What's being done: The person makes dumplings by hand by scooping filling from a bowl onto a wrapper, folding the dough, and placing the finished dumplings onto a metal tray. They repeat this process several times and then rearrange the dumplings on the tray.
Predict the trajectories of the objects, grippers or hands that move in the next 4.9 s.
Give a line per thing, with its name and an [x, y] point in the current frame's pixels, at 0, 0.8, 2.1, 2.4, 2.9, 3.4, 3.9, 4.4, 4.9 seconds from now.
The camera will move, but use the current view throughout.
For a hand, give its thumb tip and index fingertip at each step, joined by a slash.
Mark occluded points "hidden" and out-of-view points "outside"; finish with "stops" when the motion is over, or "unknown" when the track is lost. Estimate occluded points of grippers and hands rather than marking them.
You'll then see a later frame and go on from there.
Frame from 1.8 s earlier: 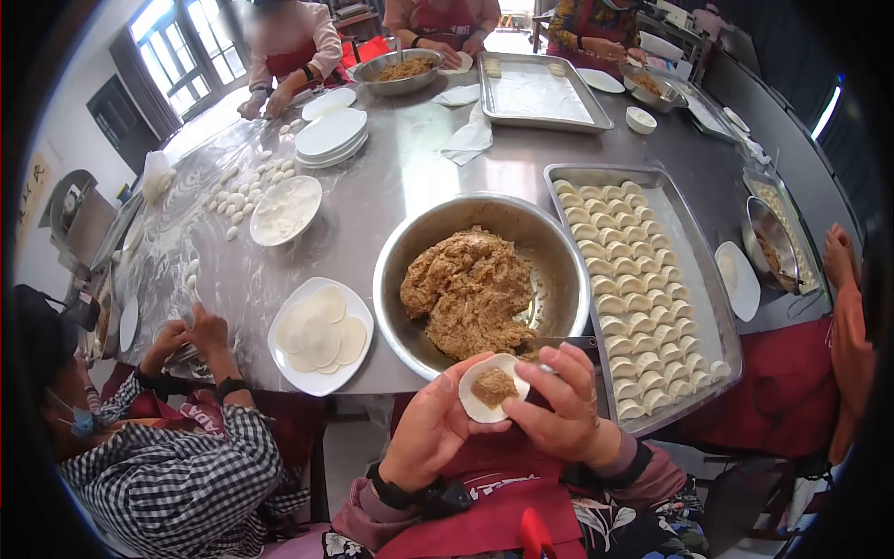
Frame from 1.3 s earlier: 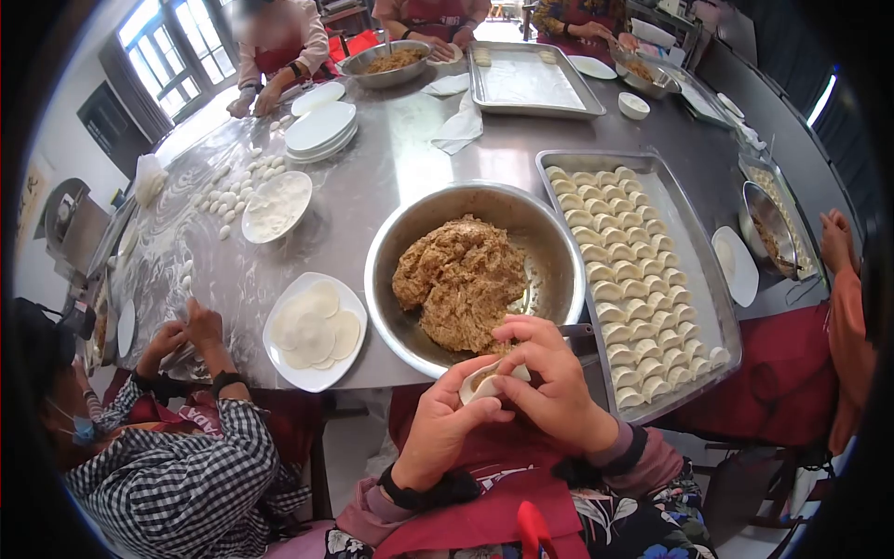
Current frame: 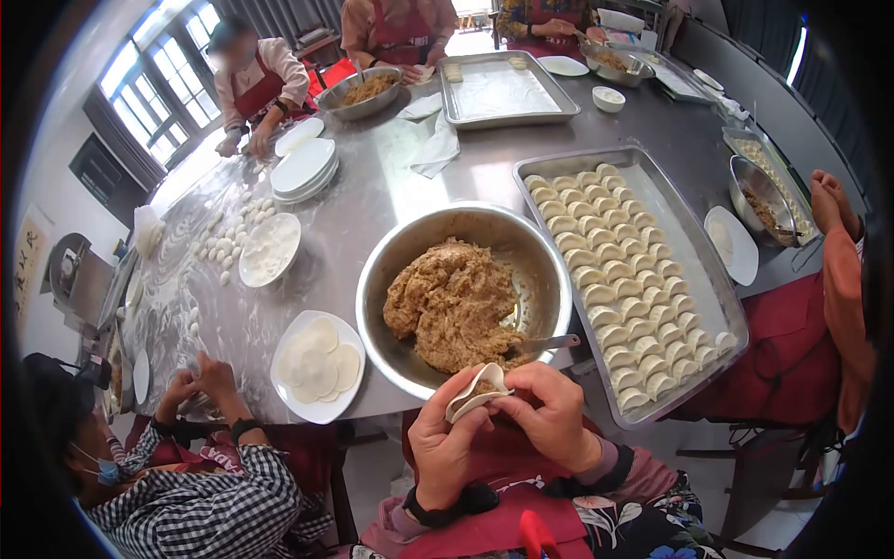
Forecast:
left hand: [481, 410]/[463, 370] [491, 409]/[482, 378] [477, 410]/[467, 373] [487, 419]/[483, 385] [471, 412]/[451, 369] [477, 413]/[473, 379] [472, 408]/[467, 374] [484, 417]/[481, 383] [474, 410]/[470, 375]
right hand: [496, 398]/[505, 383] [504, 399]/[510, 389] [497, 403]/[500, 393] [492, 406]/[496, 399] [495, 404]/[496, 394] [487, 408]/[490, 398] [491, 407]/[493, 400] [490, 407]/[493, 395] [486, 408]/[488, 399]

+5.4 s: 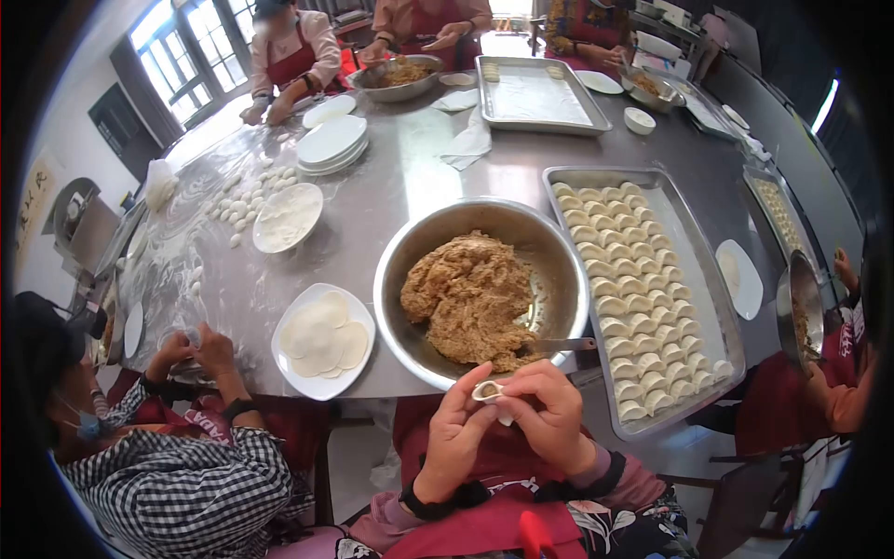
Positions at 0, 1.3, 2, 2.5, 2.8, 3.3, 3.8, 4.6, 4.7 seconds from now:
white dumpling with meat filling: [490, 394] [473, 375] [486, 382] [487, 384] [485, 384] [480, 382] [470, 388] [487, 406] [484, 407]
flat metal filling spatula: [563, 344] [602, 361] [573, 387] [575, 388] [569, 391] [565, 388] [550, 349] [562, 346] [562, 346]
left hand: [492, 408]/[488, 369] [473, 384]/[468, 356] [480, 389]/[482, 359] [486, 392]/[483, 364] [485, 391]/[482, 359] [482, 389]/[477, 354] [461, 388]/[465, 363] [483, 410]/[489, 380] [481, 411]/[488, 382]
right hand: [501, 399]/[508, 387] [655, 352]/[647, 347] [620, 379]/[614, 373] [605, 391]/[611, 384] [596, 397]/[602, 388] [615, 387]/[609, 381] [555, 352]/[553, 344] [493, 407]/[502, 397] [493, 407]/[499, 396]

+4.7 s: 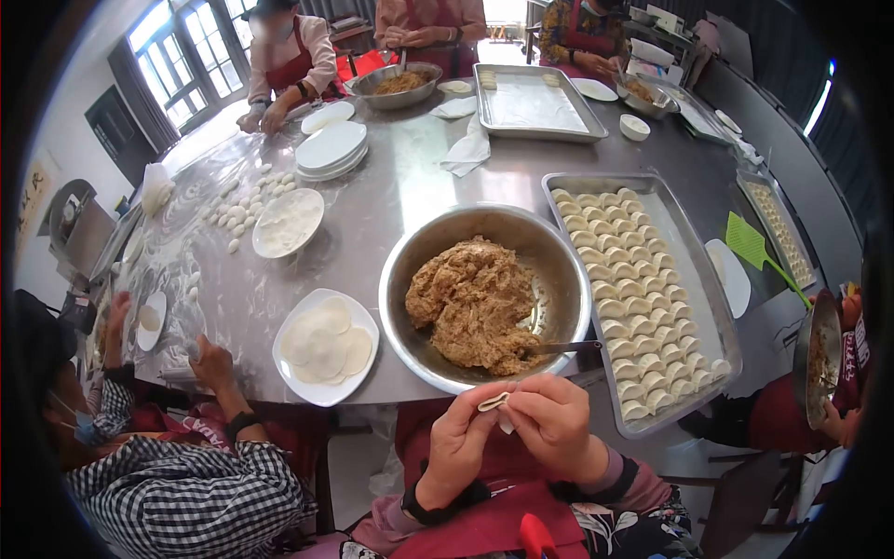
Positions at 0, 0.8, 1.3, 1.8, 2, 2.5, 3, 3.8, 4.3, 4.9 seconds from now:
white dumpling with meat filling: [496, 407] [497, 405] [495, 398] [501, 409] [501, 427] [502, 426] [501, 404] [514, 400] [505, 411] hidden
left hand: [492, 412]/[499, 383] [495, 415]/[498, 381] [495, 419]/[484, 373] [496, 418]/[480, 369] [497, 419]/[487, 375] [501, 420]/[499, 393] [507, 433]/[486, 391] [476, 415]/[499, 376] [472, 397]/[516, 377] [495, 383]/[541, 386]
right hand: [505, 406]/[511, 395] [498, 405]/[505, 394] [498, 398]/[503, 391] [492, 415]/[485, 377] [494, 419]/[480, 398] [495, 422]/[485, 411] [497, 407]/[493, 395] [514, 399]/[509, 371] [517, 398]/[508, 388] [518, 422]/[514, 415]

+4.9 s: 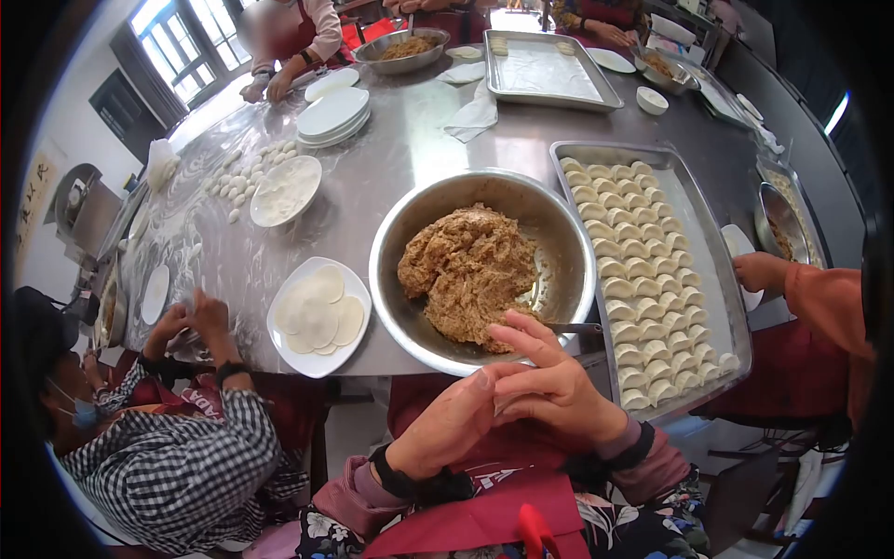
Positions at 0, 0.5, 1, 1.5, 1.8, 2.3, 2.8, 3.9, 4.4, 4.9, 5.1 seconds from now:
white dumpling with meat filling: hidden hidden [536, 414] [592, 393] [598, 398] [671, 408] [765, 339] [725, 345] stops
flat metal filling spatula: [571, 327] [571, 327] [571, 327] [571, 327] [571, 327] [571, 327] [571, 327] [571, 327] [571, 327] [553, 328] [548, 322]
round white dumpling wrapper: [311, 323] [311, 323] [311, 323] [311, 323] [311, 323] [311, 323] [311, 323] [311, 323] [311, 323] [315, 321] [317, 302]
left hand: [480, 365]/[533, 370] [495, 373]/[536, 372] [494, 373]/[548, 375] [514, 364]/[575, 356] [520, 362]/[574, 349] [593, 373]/[619, 354] [509, 371]/[540, 344] [269, 302]/[274, 293] [315, 310]/[311, 289] [312, 314]/[309, 313] [301, 311]/[300, 305]
right hand: [506, 408]/[501, 400] [508, 416]/[510, 416] [529, 405]/[524, 399] [576, 381]/[567, 367] [579, 384]/[576, 360] [629, 410]/[632, 378] [733, 340]/[733, 327] [728, 343]/[726, 341] [641, 346]/[635, 317] [553, 331]/[549, 318] [561, 316]/[559, 310]

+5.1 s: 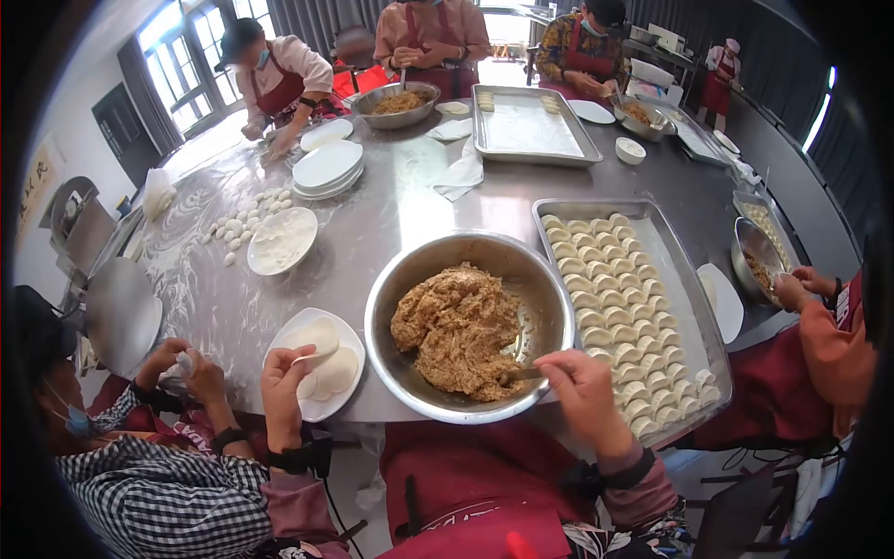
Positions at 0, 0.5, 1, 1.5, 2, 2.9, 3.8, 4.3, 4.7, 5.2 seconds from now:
flat metal filling spatula: [534, 373] [538, 358] [543, 363] [543, 360] [468, 403] [554, 362] [531, 379] [492, 375] [445, 414] [467, 401]
round white dumpling wrapper: [316, 355] [343, 394] [358, 402] [394, 385] [438, 383] [391, 379] [390, 389] [405, 384] [410, 387] [422, 394]
left hand: [300, 363]/[299, 358] [333, 400]/[336, 377] [359, 410]/[348, 383] [369, 390]/[384, 367] [368, 386]/[435, 362] [337, 389]/[380, 360] [351, 403]/[378, 374] [352, 392]/[390, 366] [350, 392]/[402, 366] [365, 397]/[415, 375]
right hand: [546, 367]/[544, 362] [550, 357]/[547, 354] [557, 353]/[551, 354] [580, 352]/[566, 349] [511, 450]/[500, 439] [587, 371]/[579, 364] [564, 374]/[552, 371] [548, 392]/[538, 378] [490, 459]/[471, 448] [534, 394]/[518, 390]

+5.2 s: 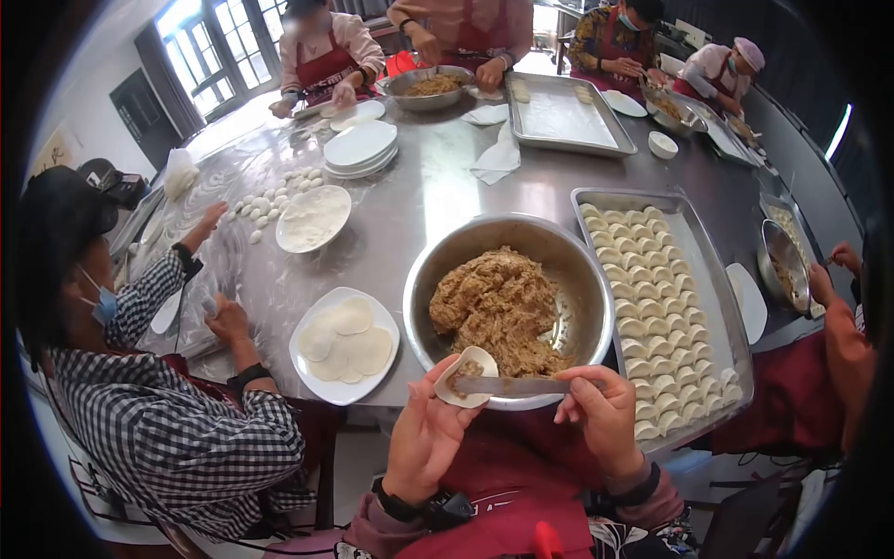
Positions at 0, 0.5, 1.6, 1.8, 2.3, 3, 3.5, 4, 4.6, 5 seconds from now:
flat metal filling spatula: [514, 386] [564, 374] [585, 371] stops
round white dumpling wrapper: [467, 377] [477, 387] [519, 418] [500, 407] [503, 407] [505, 412] [505, 420] [502, 416] [498, 415] [498, 406]
left hand: [409, 379]/[458, 357] [408, 379]/[465, 362] [519, 432]/[520, 393] [503, 426]/[498, 382] [505, 427]/[501, 386] [504, 425]/[506, 395] [504, 427]/[511, 401] [502, 423]/[502, 384] [508, 425]/[506, 392] [500, 417]/[500, 380]
right hand: [579, 380]/[563, 376] [583, 388]/[580, 379] [530, 411]/[534, 399] [541, 399]/[540, 386] [522, 414]/[531, 404] [526, 413]/[531, 402] [523, 423]/[528, 415] [523, 417]/[525, 409] [517, 414]/[520, 403] [513, 412]/[521, 403]

